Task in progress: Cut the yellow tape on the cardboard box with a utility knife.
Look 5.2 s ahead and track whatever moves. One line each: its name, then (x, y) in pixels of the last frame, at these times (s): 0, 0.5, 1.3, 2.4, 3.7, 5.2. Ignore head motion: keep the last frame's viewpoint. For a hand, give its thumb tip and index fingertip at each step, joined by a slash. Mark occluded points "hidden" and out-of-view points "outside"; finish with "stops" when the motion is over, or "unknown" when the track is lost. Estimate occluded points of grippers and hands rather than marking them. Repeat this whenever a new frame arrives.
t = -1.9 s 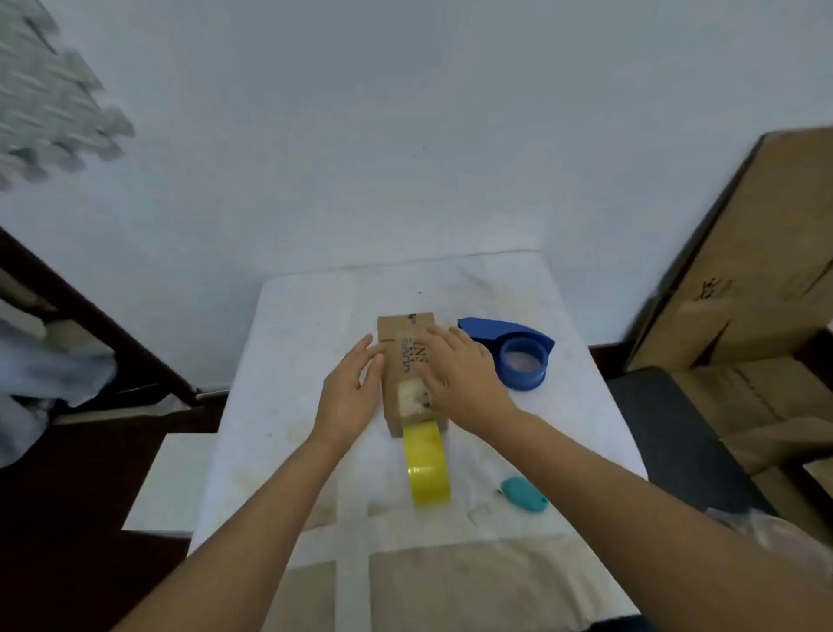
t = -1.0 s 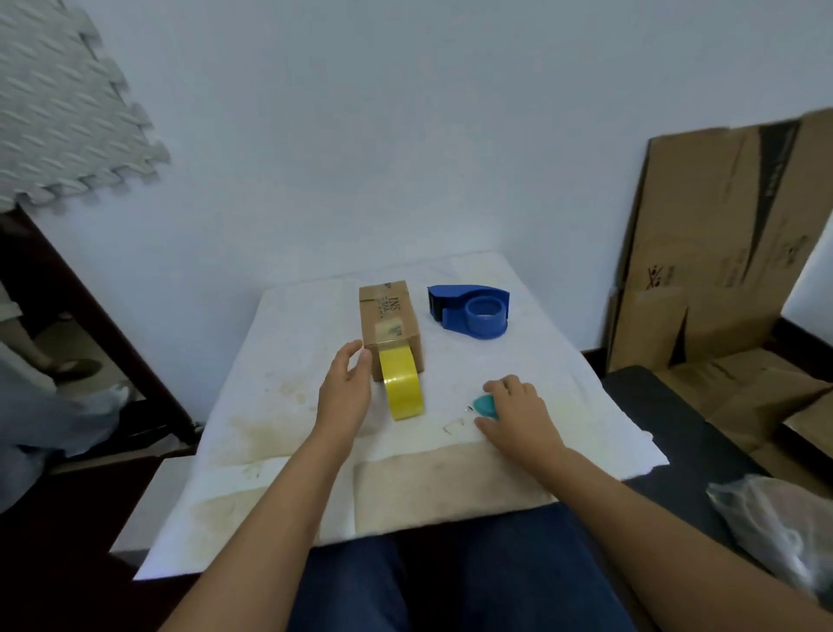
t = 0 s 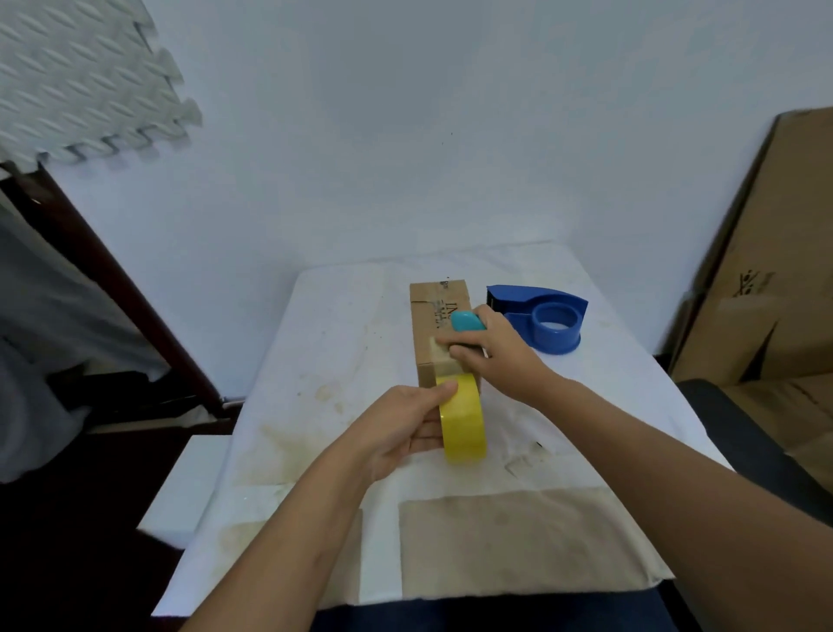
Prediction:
yellow tape roll: (461, 417) (462, 424) (459, 427) (459, 427) (454, 422) (454, 435)
small teal utility knife: (469, 323) (468, 326) (470, 323) (467, 329) (507, 377) (457, 351)
left hand: (457, 382)/(469, 399) (460, 382)/(470, 404) (430, 326)/(422, 337) (445, 372)/(441, 353) (462, 376)/(468, 403) (465, 383)/(473, 398)
right hand: (449, 346)/(437, 334) (449, 350)/(438, 335) (449, 350)/(438, 332) (450, 368)/(438, 331) (502, 368)/(487, 380) (449, 347)/(442, 346)

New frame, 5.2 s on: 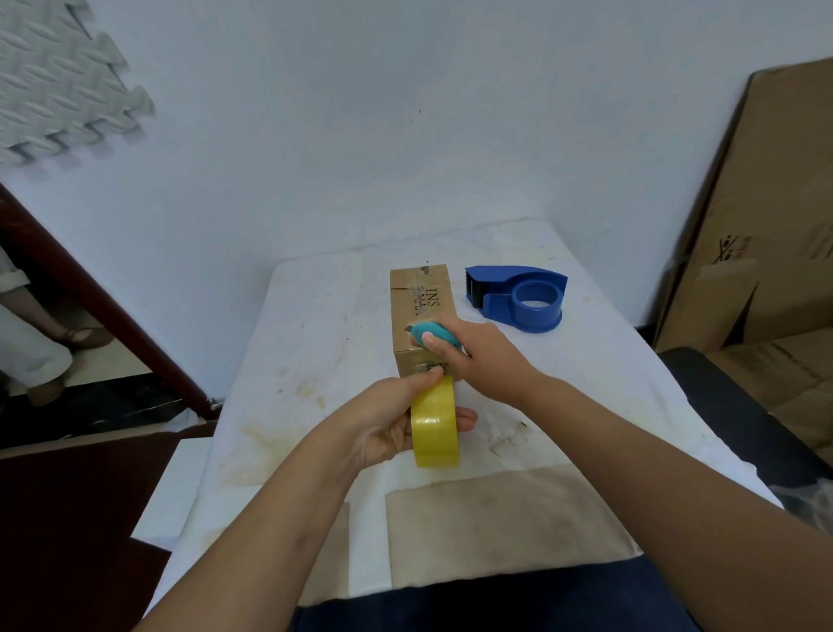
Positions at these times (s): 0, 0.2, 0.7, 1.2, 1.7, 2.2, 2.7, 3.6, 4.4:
yellow tape roll: (433, 422) (433, 434) (435, 434) (435, 434) (431, 437) (431, 437) (430, 437) (407, 455) (483, 409)
small teal utility knife: (435, 336) (435, 336) (439, 320) (450, 357) (437, 370) (429, 371) (431, 373) (436, 377) (531, 350)
left hand: (444, 368)/(455, 383) (446, 378)/(454, 388) (431, 382)/(447, 391) (428, 377)/(446, 383) (427, 384)/(446, 385) (422, 380)/(444, 381) (429, 381)/(446, 383) (419, 403)/(427, 414) (476, 386)/(477, 367)
right hand: (426, 332)/(420, 332) (426, 331)/(422, 332) (427, 316)/(422, 315) (439, 363)/(448, 369) (438, 369)/(441, 359) (423, 370)/(429, 356) (431, 369)/(431, 352) (441, 367)/(443, 355) (535, 347)/(510, 348)

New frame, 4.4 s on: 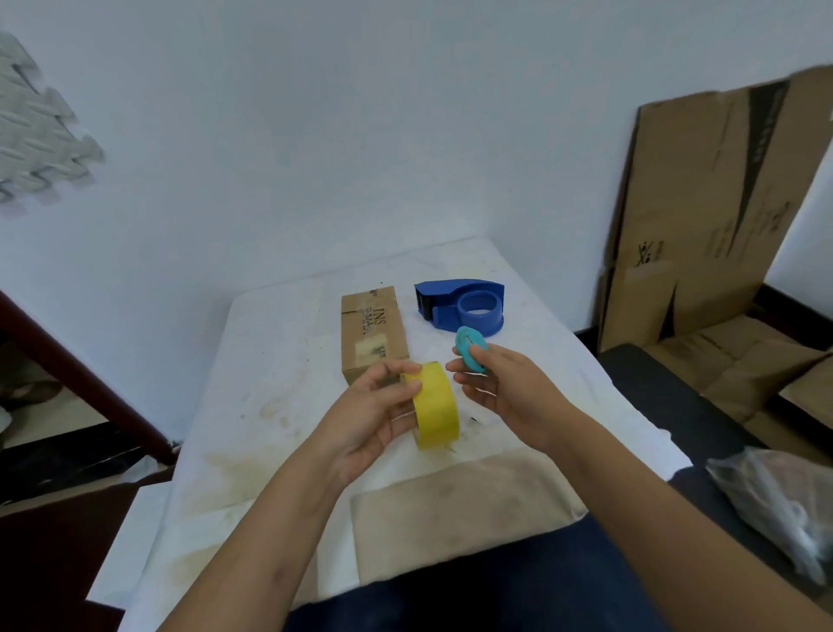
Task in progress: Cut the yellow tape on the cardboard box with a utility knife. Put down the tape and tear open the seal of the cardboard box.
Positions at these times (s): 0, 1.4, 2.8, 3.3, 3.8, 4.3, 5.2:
yellow tape roll: (432, 405) (521, 364) (508, 364) stops
small teal utility knife: (471, 349) (507, 351) (405, 424) (412, 375) (420, 320) (425, 311) (435, 295)
small cardboard box: (374, 335) (374, 335) (373, 343) (369, 337) (369, 340) (379, 320) (392, 315)
left hand: (423, 385)/(423, 368) (462, 359)/(472, 331) (341, 377)/(381, 339) (355, 380)/(377, 339) (334, 316)/(359, 303) (373, 277)/(373, 289) (402, 326)/(391, 286)
right hand: (474, 346)/(453, 350) (506, 350)/(510, 357) (390, 394)/(385, 391) (426, 377)/(420, 358) (387, 293)/(378, 296) (386, 269)/(387, 281) (393, 290)/(404, 278)

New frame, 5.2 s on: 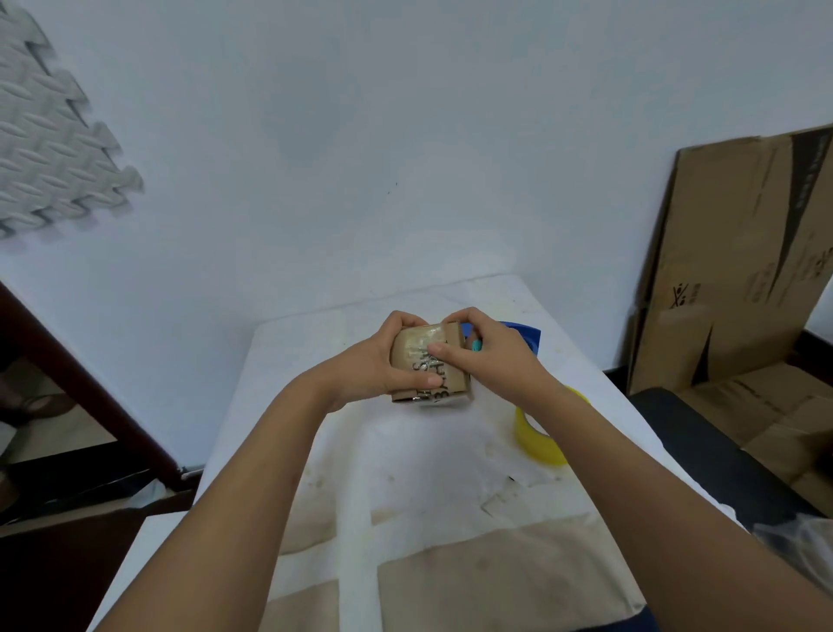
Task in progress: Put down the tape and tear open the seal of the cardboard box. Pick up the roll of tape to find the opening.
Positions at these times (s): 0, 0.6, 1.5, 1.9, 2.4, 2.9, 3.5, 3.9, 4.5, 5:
yellow tape roll: (549, 427) (549, 427) (549, 427) (556, 426) (556, 421) (545, 432) (533, 463) stops
small teal utility knife: (476, 345) (483, 382) (469, 423) (497, 421) (536, 417) (579, 414) (562, 436) (568, 436) (568, 421) (570, 416)
small cardboard box: (428, 364) (428, 386) (422, 382) stops
left hand: (441, 379)/(429, 333) (427, 388)/(430, 347) (406, 420)/(433, 377) (494, 418)/(496, 372) (515, 427)/(520, 409) (503, 390)/(502, 392) (519, 409)/(519, 414) (534, 414)/(532, 416) (514, 417)/(521, 380) (503, 418)/(500, 424)
right hand: (432, 340)/(443, 325) (448, 396)/(445, 350) (444, 428)/(439, 385) (541, 406)/(537, 406) (544, 441)/(546, 439) (545, 408)/(538, 420) (521, 428)/(519, 410) (526, 417)/(525, 407) (530, 409)/(518, 392) (529, 403)/(541, 401)

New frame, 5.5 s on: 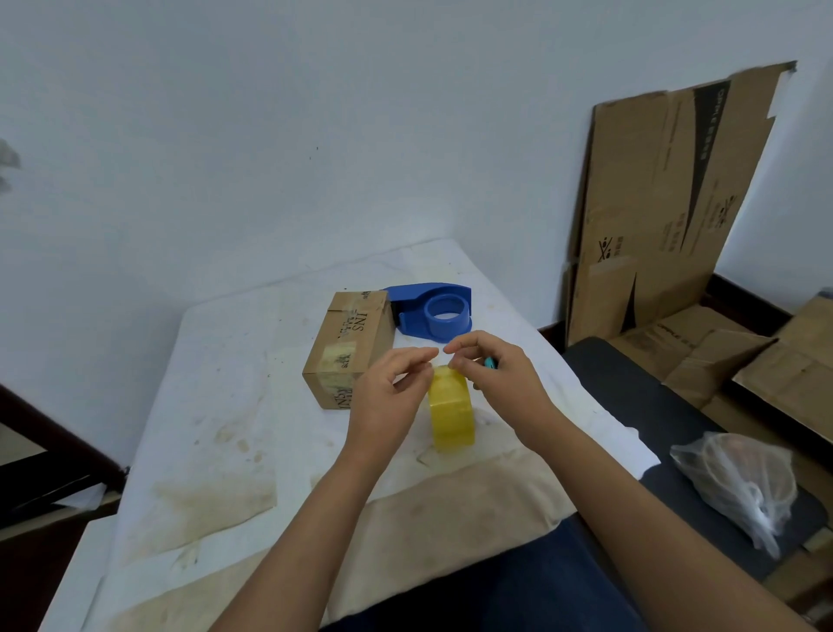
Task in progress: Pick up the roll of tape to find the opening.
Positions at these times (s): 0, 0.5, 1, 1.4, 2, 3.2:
yellow tape roll: (450, 409) (449, 408) (449, 409) (444, 410) (459, 408) (463, 378)
small teal utility knife: (489, 362) (483, 362) (483, 368) (472, 380) (481, 377) (457, 362)
left hand: (426, 366)/(434, 347) (430, 361)/(431, 346) (431, 362)/(434, 364) (421, 364)/(421, 362) (414, 385)/(429, 380) (358, 391)/(377, 387)
right hand: (455, 357)/(445, 352) (452, 358)/(440, 350) (445, 359)/(444, 360) (434, 364)/(442, 352) (456, 361)/(451, 356) (465, 364)/(456, 348)

